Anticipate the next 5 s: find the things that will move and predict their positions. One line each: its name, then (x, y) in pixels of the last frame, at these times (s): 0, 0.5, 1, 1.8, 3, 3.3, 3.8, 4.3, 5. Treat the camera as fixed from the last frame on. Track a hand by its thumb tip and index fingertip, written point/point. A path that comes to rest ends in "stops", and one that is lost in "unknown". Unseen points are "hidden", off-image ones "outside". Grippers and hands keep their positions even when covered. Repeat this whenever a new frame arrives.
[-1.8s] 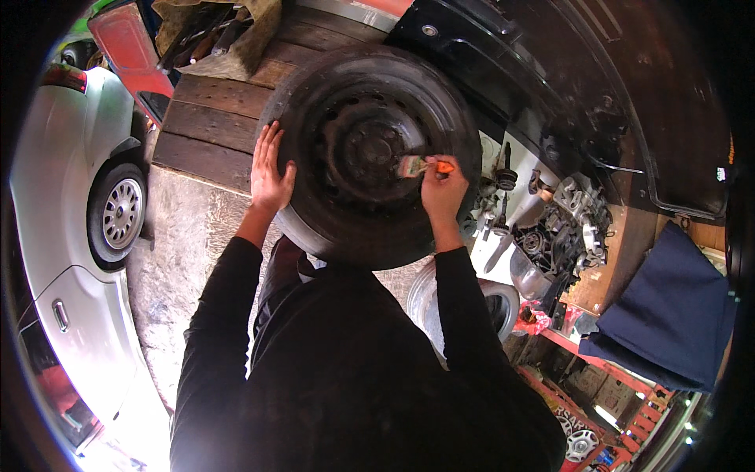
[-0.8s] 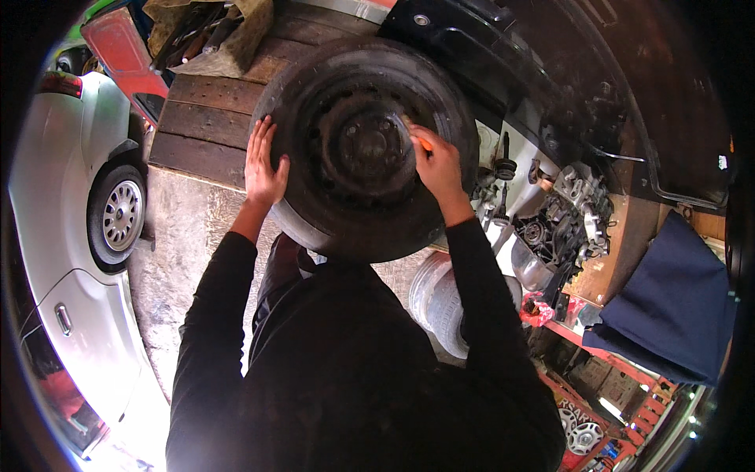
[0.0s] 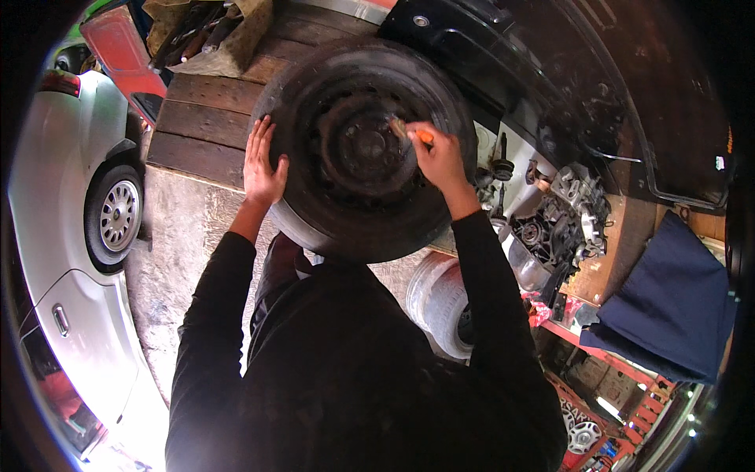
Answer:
paintbrush with orange handle: (408, 131) (401, 119) (413, 151) (409, 146) (408, 165) (410, 165) (411, 170) (411, 157) (397, 165)
right hand: (408, 136)/(407, 131) (399, 121)/(400, 116) (412, 144)/(413, 142) (410, 147)/(410, 144) (410, 162)/(411, 158) (412, 158)/(414, 156) (415, 167)/(416, 164) (414, 156)/(415, 153) (400, 165)/(399, 161)

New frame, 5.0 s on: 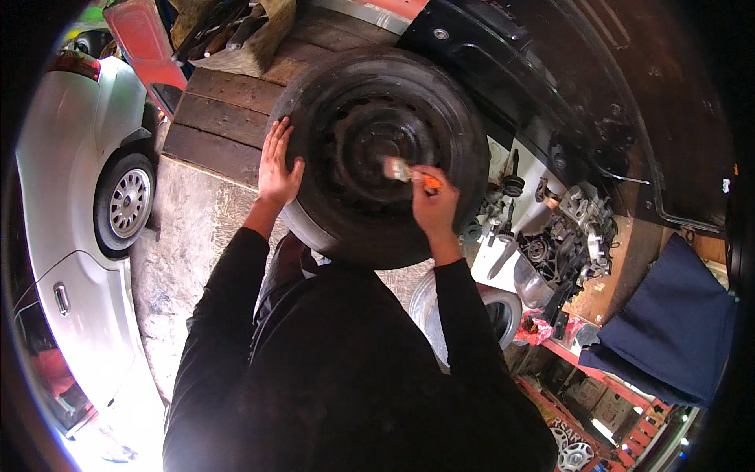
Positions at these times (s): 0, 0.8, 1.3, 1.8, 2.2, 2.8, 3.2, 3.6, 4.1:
paintbrush with orange handle: (410, 175) (378, 148) (361, 109) (334, 136) (344, 131) (340, 183) (348, 165) (337, 185) (348, 164)
right hand: (413, 174)/(412, 171) (391, 139)/(390, 136) (366, 117)/(355, 111) (342, 138)/(333, 133) (345, 124)/(350, 125) (339, 183)/(343, 179) (342, 165)/(348, 163) (336, 184)/(341, 180) (346, 170)/(348, 164)

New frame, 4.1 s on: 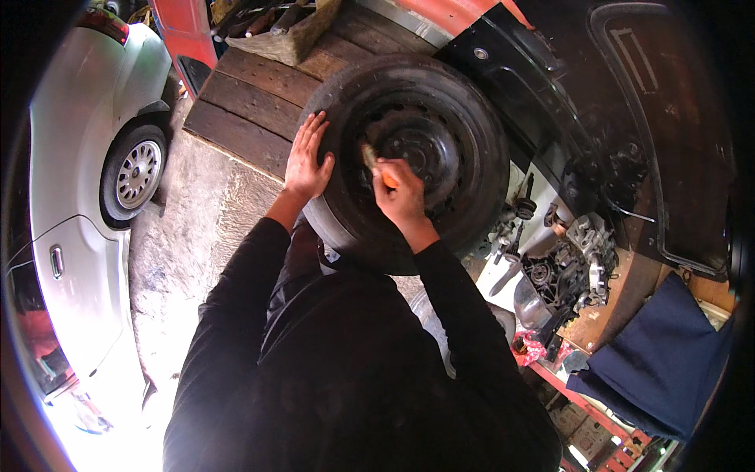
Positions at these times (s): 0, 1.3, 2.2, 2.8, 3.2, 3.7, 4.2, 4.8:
paintbrush with orange handle: (377, 168) (427, 141) (438, 130) (400, 111) (391, 115) (370, 151) (386, 185) (400, 211)
right hand: (374, 173)/(377, 168) (421, 138)/(425, 138) (434, 145)/(433, 137) (396, 124)/(390, 118) (385, 130)/(381, 125) (369, 154)/(372, 151) (395, 177)/(399, 176) (408, 206)/(410, 205)

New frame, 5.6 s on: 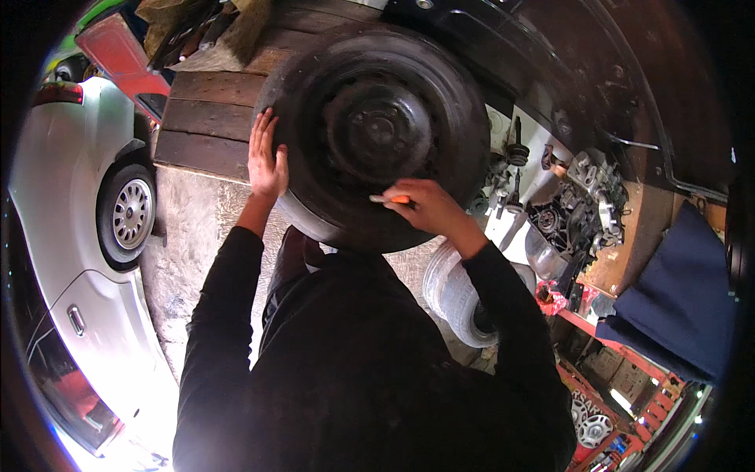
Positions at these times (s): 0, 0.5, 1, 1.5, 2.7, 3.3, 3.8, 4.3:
paintbrush with orange handle: (389, 198) (368, 190) (326, 154) (333, 150) (452, 105) (457, 148) (457, 158) (452, 165)
right hand: (385, 204)/(383, 196) (361, 192)/(364, 185) (324, 160)/(330, 155) (338, 148)/(339, 142) (452, 100)/(458, 102) (453, 143)/(460, 148) (455, 150)/(461, 153) (453, 158)/(457, 162)

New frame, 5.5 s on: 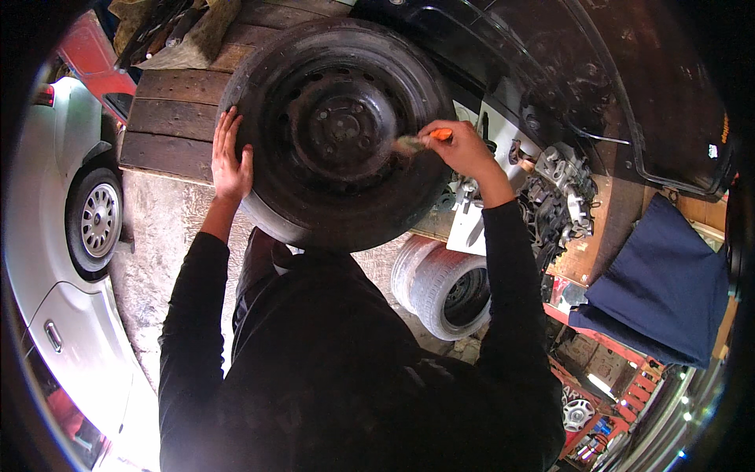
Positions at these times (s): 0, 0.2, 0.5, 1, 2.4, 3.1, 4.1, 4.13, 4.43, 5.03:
paintbrush with orange handle: (422, 140) (424, 141) (429, 162) (419, 173) (389, 183) (391, 186) (419, 161) (421, 157) (419, 168) (416, 166)
right hand: (424, 140)/(423, 136) (424, 141)/(426, 137) (428, 156)/(430, 155) (425, 160)/(426, 162) (391, 183)/(390, 178) (391, 193)/(389, 184) (420, 154)/(423, 152) (420, 154)/(423, 152) (418, 163)/(422, 161) (413, 165)/(417, 164)

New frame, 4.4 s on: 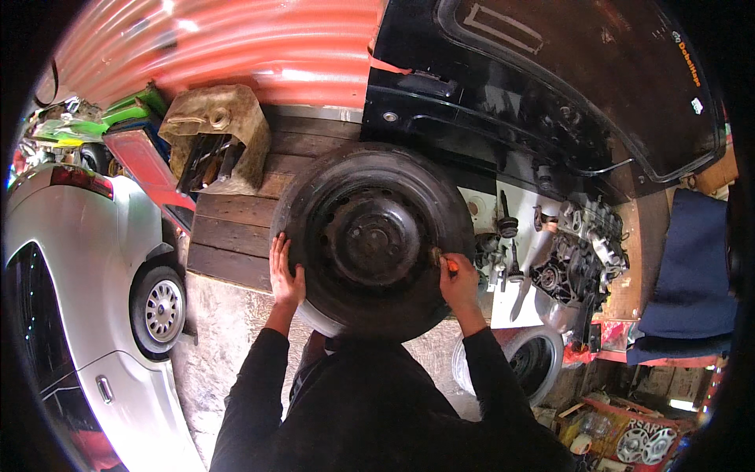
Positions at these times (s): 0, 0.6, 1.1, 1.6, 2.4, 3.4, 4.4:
paintbrush with orange handle: (444, 261) (441, 260) (444, 256) (441, 235) (429, 228) (438, 236) (431, 263)
right hand: (441, 257)/(445, 254) (438, 259)/(442, 257) (442, 257)/(444, 255) (438, 239)/(441, 233) (426, 248)/(423, 241) (433, 239)/(436, 236) (429, 264)/(428, 258)

